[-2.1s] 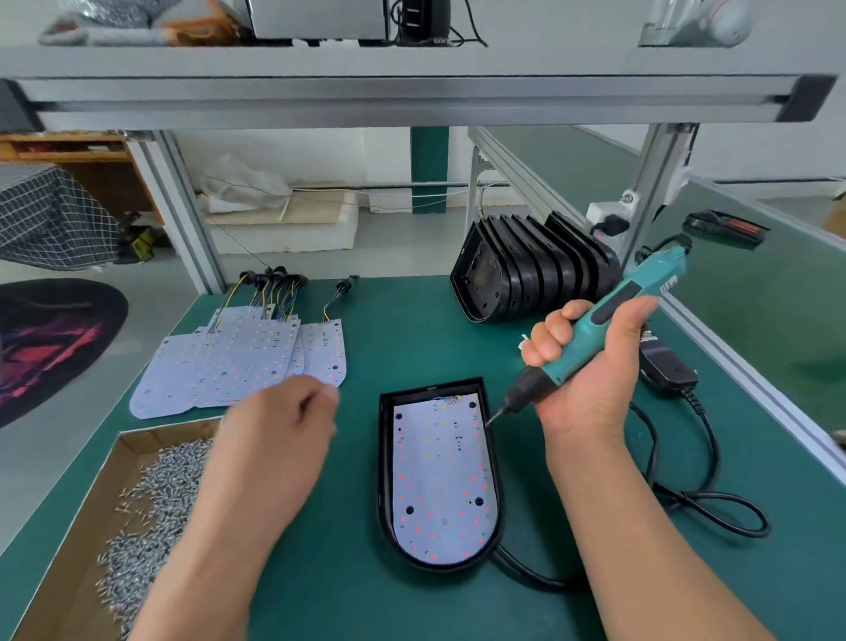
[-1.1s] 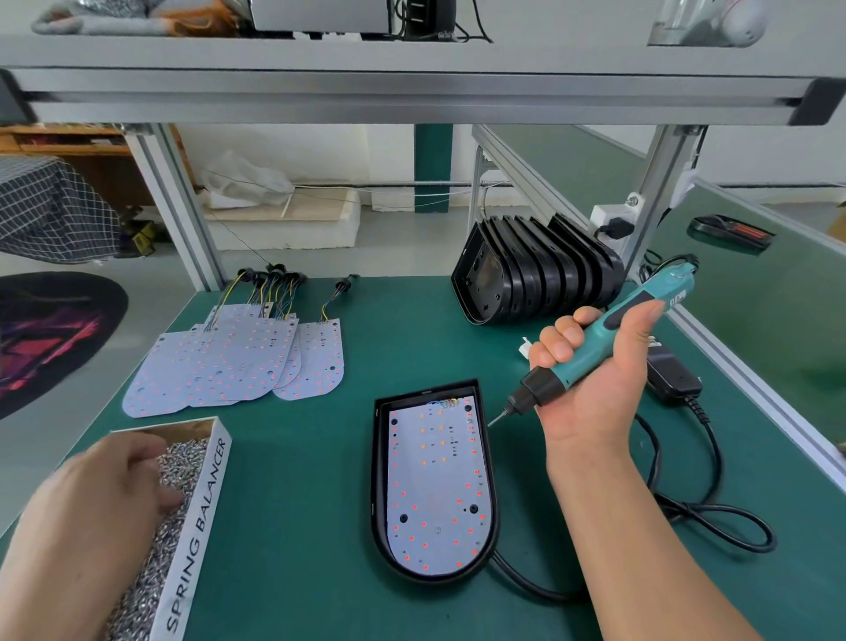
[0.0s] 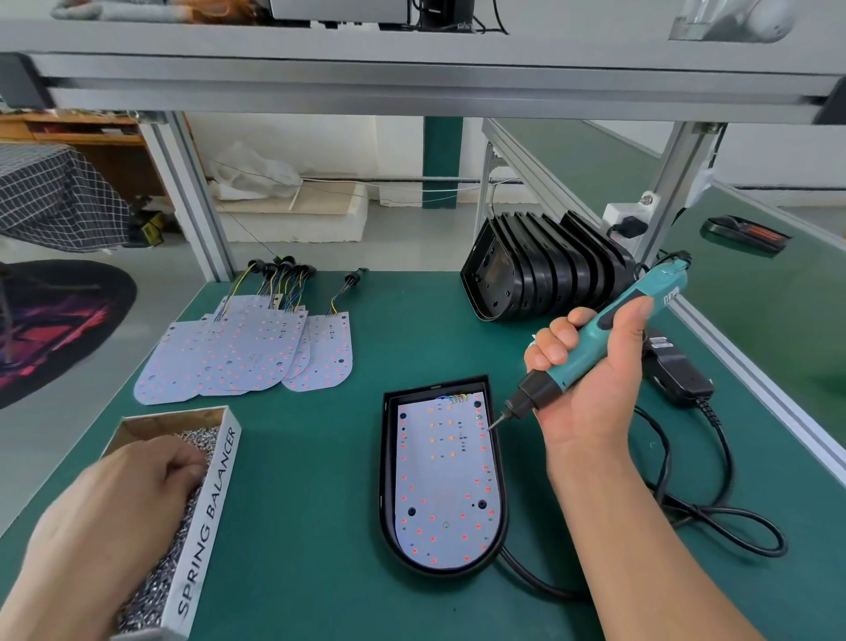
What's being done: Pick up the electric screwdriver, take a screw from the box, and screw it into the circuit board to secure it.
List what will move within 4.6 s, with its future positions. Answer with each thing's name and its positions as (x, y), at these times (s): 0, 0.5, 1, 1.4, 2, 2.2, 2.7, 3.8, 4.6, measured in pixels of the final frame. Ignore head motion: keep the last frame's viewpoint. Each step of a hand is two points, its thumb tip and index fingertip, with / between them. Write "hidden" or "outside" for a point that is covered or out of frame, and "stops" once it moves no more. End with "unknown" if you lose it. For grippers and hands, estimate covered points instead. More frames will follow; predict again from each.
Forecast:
teal electric screwdriver: (596, 337) (594, 338) (594, 338) (592, 340) (559, 345) (555, 347) (561, 347) (541, 335) (551, 354)
left hand: (192, 465)/(206, 458) (204, 457)/(217, 444) (197, 440)/(202, 441) (131, 417)/(139, 393) (419, 440)/(429, 424) (441, 463)/(452, 447) (442, 463)/(444, 441) (432, 461)/(440, 439) (440, 451)/(443, 423)
right hand: (642, 300)/(574, 323) (640, 301)/(574, 323) (638, 301)/(574, 325) (638, 301)/(572, 323) (607, 297)/(535, 321) (590, 299)/(531, 324) (613, 306)/(537, 329) (541, 304)/(501, 331) (576, 299)/(535, 335)

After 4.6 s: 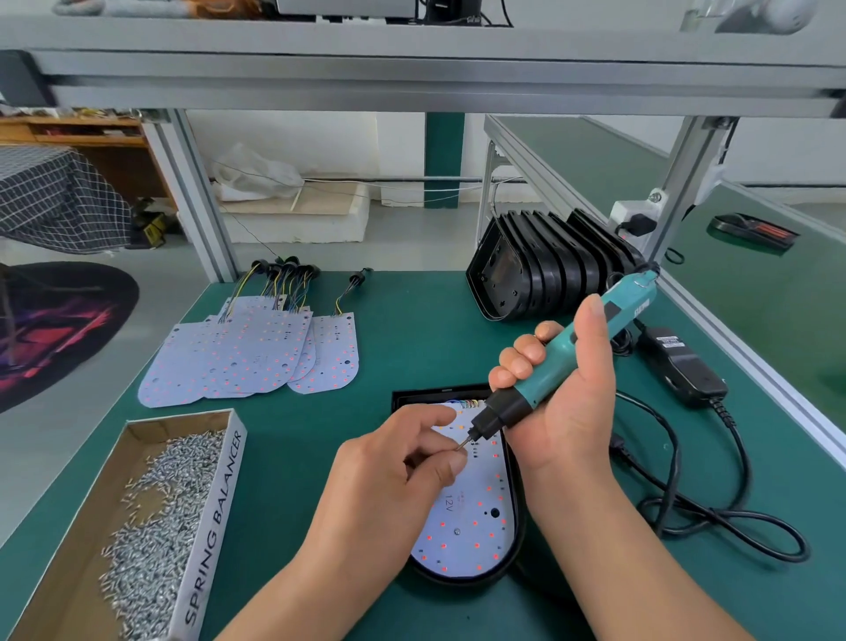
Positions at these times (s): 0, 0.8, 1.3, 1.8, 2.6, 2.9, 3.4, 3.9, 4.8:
teal electric screwdriver: (564, 354) (576, 352) (576, 351) (576, 347) (573, 341) (567, 343) (577, 354) (580, 351) (575, 341)
black casing with LED board fitted: (459, 485) (459, 485) (459, 485) (459, 485) (459, 485) (459, 485) (459, 485) (458, 485) (480, 521)
left hand: (451, 454)/(454, 425) (448, 455)/(450, 447) (447, 458)/(449, 436) (451, 460)/(448, 431) (442, 459)/(448, 438) (435, 459)/(449, 436) (391, 410)/(394, 394) (408, 449)/(407, 460) (435, 482)/(452, 441)
right hand: (591, 297)/(548, 334) (607, 298)/(555, 333) (609, 300)/(554, 331) (601, 298)/(551, 331) (584, 299)/(533, 331) (560, 305)/(523, 338) (606, 304)/(556, 337) (606, 303)/(561, 335) (547, 308)/(533, 342)

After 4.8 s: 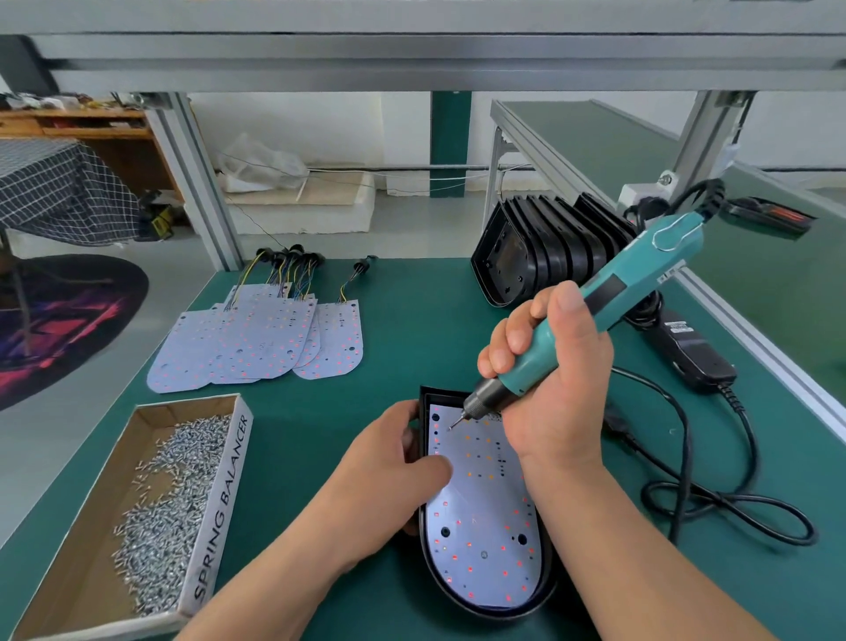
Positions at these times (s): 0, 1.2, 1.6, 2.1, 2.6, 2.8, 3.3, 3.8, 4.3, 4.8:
teal electric screwdriver: (579, 321) (569, 309) (558, 309) (614, 295) (650, 322) (671, 335) (684, 340) (656, 345) (644, 342) (605, 337)
black casing with LED board fitted: (482, 501) (483, 497) (482, 498) (483, 490) (458, 469) (452, 462) (434, 441) (451, 445) (434, 454) (439, 423)
left hand: (438, 464)/(456, 424) (440, 461)/(458, 426) (438, 461)/(454, 431) (435, 459)/(455, 420) (412, 438)/(428, 434) (407, 435)/(428, 427) (396, 410)/(420, 404) (418, 411)/(458, 417) (419, 405)/(492, 405) (403, 389)/(453, 384)
right hand: (550, 288)/(536, 323) (506, 293)/(506, 331) (482, 306)/(495, 334) (601, 260)/(559, 288) (592, 301)/(597, 321) (610, 337)/(628, 337) (615, 337)/(621, 341) (604, 322)/(597, 342) (600, 317)/(592, 340) (559, 330)/(564, 333)

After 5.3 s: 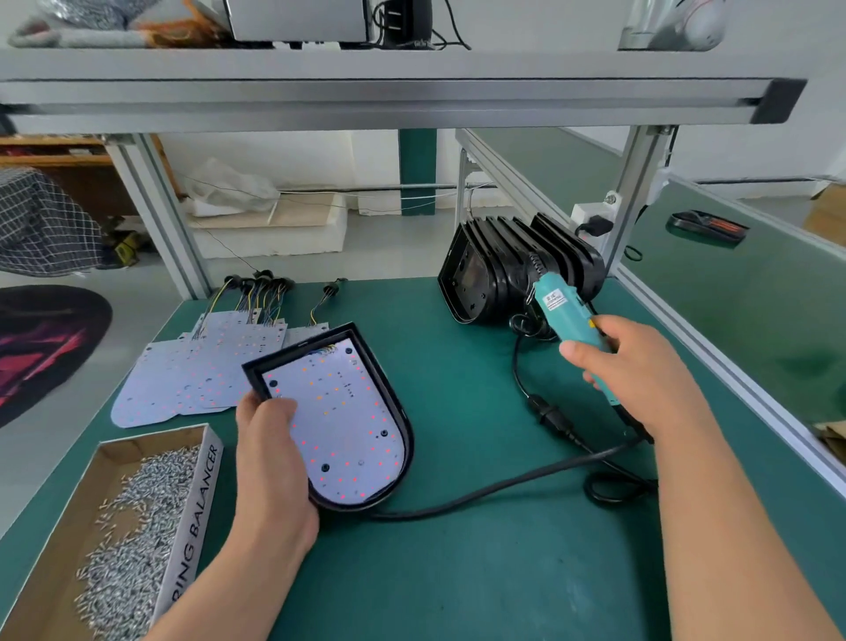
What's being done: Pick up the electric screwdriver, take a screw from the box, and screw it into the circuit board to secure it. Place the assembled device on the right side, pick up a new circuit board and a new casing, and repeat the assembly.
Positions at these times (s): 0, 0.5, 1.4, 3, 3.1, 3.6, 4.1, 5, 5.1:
teal electric screwdriver: (590, 346) (570, 382) (570, 394) stops
black casing with LED board fitted: (334, 418) (360, 421) (356, 410) (590, 399) (661, 398) outside hidden hidden hidden
left hand: (287, 404)/(287, 389) (317, 411)/(328, 388) (310, 405)/(318, 398) (343, 394)/(381, 393) (346, 398)/(383, 398) (361, 401)/(393, 404) unknown
right hand: (563, 344)/(572, 341) (536, 393)/(564, 390) (568, 359)/(581, 363) (625, 349)/(614, 336) (699, 351)/(690, 336) outside unknown

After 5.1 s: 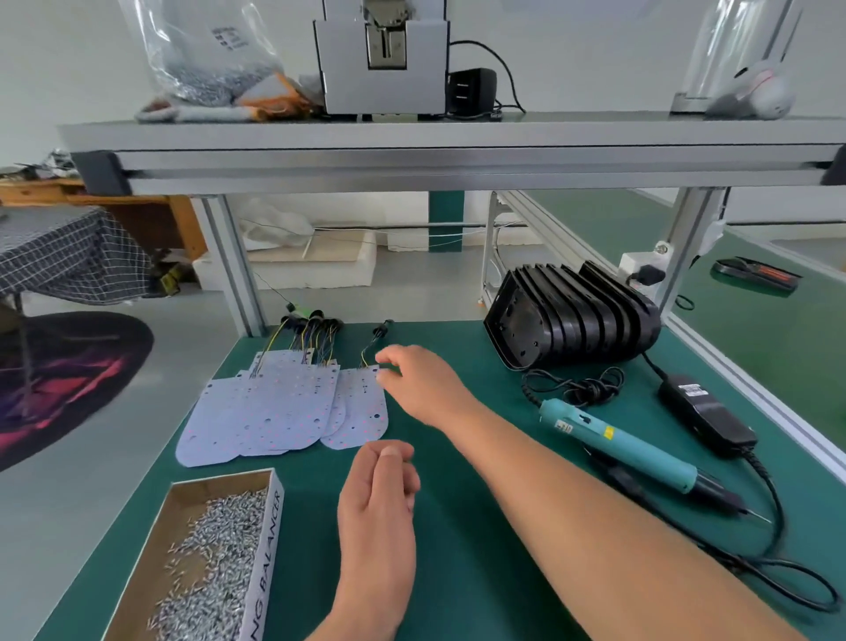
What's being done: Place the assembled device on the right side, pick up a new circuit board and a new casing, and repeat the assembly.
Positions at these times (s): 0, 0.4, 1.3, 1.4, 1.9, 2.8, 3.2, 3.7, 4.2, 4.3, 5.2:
white LED circuit board with cable: (358, 408) (359, 409) (473, 545) (468, 548) (475, 538) (492, 536) (500, 537) (503, 536) (510, 544) (505, 539) (512, 521)
left hand: (391, 457)/(419, 459) (385, 455)/(413, 458) (469, 475)/(443, 433) (446, 459)/(434, 431) (420, 465)/(416, 420) (442, 494)/(462, 441) (443, 523)/(483, 493) (458, 472)/(471, 486) (454, 375)/(461, 388) (471, 371)/(474, 384) (480, 362)/(486, 360)
right hand: (386, 370)/(379, 361) (365, 350)/(369, 358) (514, 468)/(487, 413) (514, 467)/(490, 443) (543, 455)/(516, 449) (447, 342)/(440, 334) (521, 418)/(521, 438) (529, 473)/(556, 481) (535, 476)/(561, 486) (527, 478)/(552, 479) (523, 479)/(548, 473)

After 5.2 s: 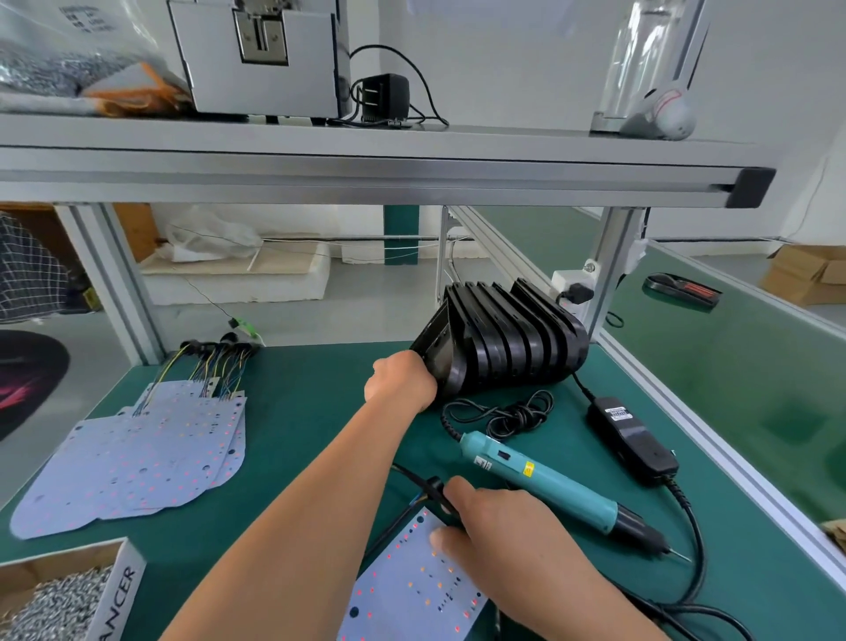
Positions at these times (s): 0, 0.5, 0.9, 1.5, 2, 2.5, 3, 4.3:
white LED circuit board with cable: (412, 588) (407, 603) (447, 630) outside outside outside outside outside
empty black plastic casing: (440, 349) (369, 400) (292, 450) (331, 490) (345, 492) (358, 488) (375, 488) (404, 526)
left hand: (406, 389)/(412, 386) (335, 405)/(325, 407) (272, 462)/(269, 452) (306, 481)/(294, 496) (315, 471)/(335, 420) (328, 472)/(340, 401) (360, 487)/(368, 415) (380, 462)/(390, 420)
right hand: (435, 528)/(463, 520) (433, 500)/(465, 521) (471, 510)/(445, 522) (439, 464)/(432, 483) (452, 448)/(433, 421) (451, 464)/(429, 470) (441, 451)/(437, 454) (440, 442)/(451, 454)

